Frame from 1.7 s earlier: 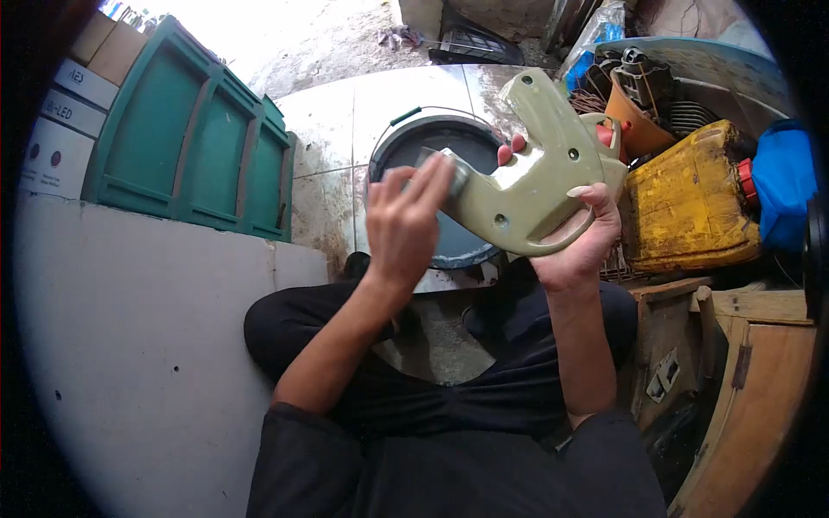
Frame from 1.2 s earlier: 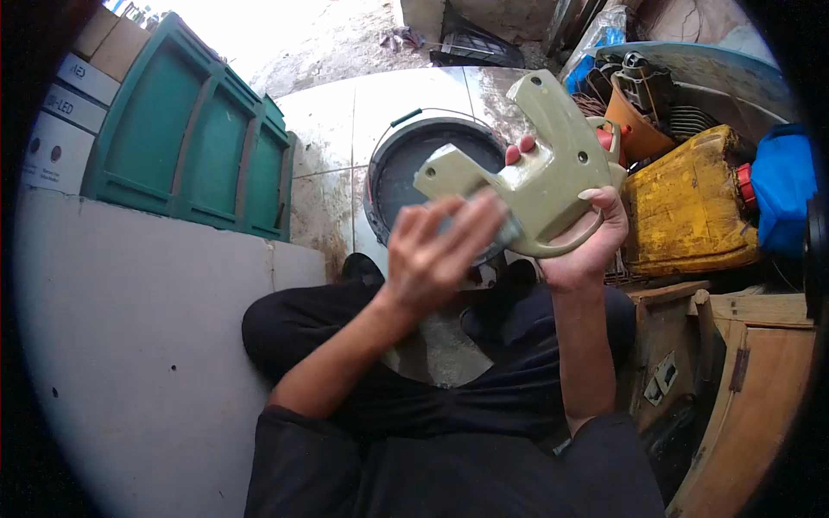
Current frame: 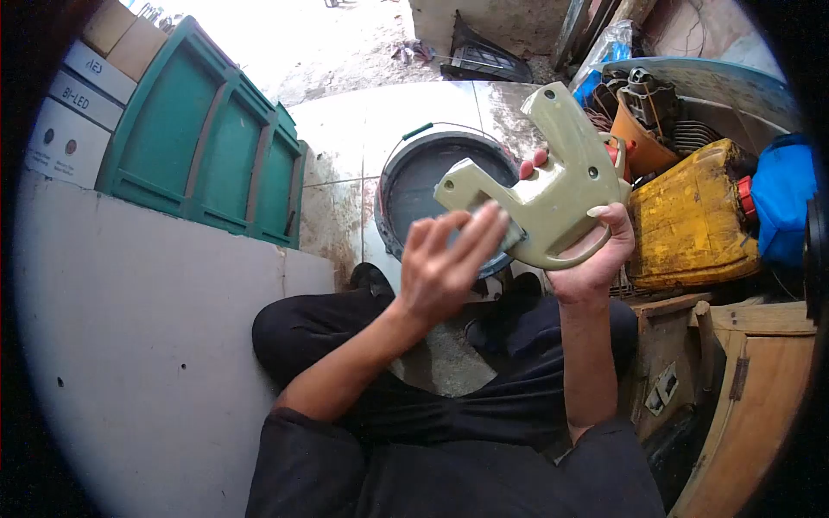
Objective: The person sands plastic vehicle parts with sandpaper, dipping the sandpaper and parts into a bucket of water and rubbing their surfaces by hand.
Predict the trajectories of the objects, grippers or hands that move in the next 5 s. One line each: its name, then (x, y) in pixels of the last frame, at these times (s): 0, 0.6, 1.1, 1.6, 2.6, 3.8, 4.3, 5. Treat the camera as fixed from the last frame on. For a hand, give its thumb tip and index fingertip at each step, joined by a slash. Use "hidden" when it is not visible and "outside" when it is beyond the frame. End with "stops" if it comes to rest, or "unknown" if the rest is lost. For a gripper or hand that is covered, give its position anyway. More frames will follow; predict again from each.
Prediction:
olive-green U-shaped plastic vehicle cover: (560, 205) (555, 204) (561, 203) (567, 201) (556, 203) (544, 207) stops
small folded gray sandpaper: (506, 229) (500, 225) (451, 180) (483, 208) (447, 180) (481, 213) (502, 235) (510, 244)
left hand: (474, 240)/(501, 215) (468, 235)/(493, 209) (431, 204)/(452, 169) (447, 214)/(473, 186) (428, 206)/(449, 172) (457, 238)/(477, 197) (476, 261)/(502, 225) (482, 265)/(505, 228)
right hand: (604, 207)/(563, 139) (600, 208)/(558, 140) (610, 212)/(568, 139) (614, 212)/(573, 138) (604, 215)/(562, 138) (570, 230)/(544, 154) stops

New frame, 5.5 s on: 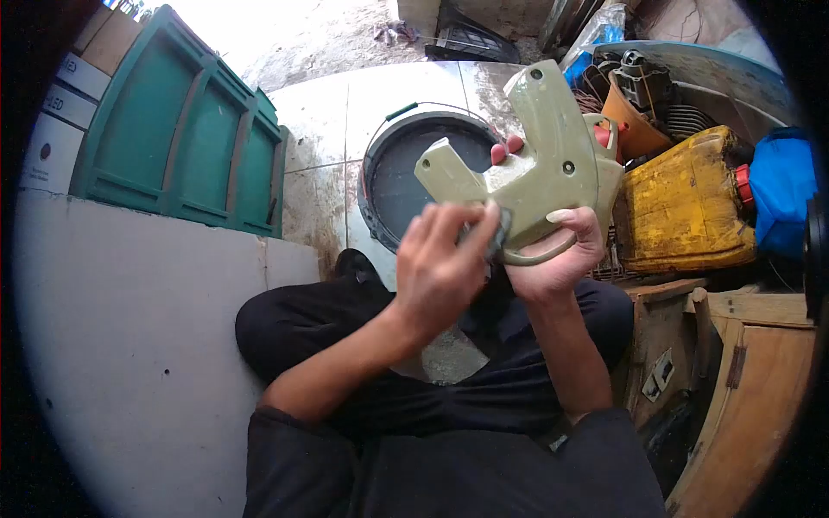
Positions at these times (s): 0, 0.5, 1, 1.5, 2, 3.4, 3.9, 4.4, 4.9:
olive-green U-shaped plastic vehicle cover: (536, 192) (535, 192) (534, 190) (542, 187) (535, 188) (553, 181) (556, 181) (552, 180) (540, 176)
small folded gray sandpaper: (500, 225) (492, 222) (490, 219) (498, 221) (488, 219) (494, 213) (440, 164) (498, 214) (431, 153)
left hand: (473, 247)/(495, 207) (469, 248)/(488, 204) (471, 248)/(492, 206) (461, 229)/(480, 191) (466, 233)/(489, 199) (461, 231)/(485, 194) (429, 194)/(442, 146) (469, 233)/(492, 191) (428, 186)/(447, 151)
right hand: (570, 214)/(538, 131) (570, 215)/(538, 132) (571, 213)/(536, 131) (586, 212)/(549, 126) (575, 211)/(541, 127) (607, 201)/(575, 124) (616, 195)/(574, 124) (608, 196)/(562, 132) (585, 183)/(547, 131)

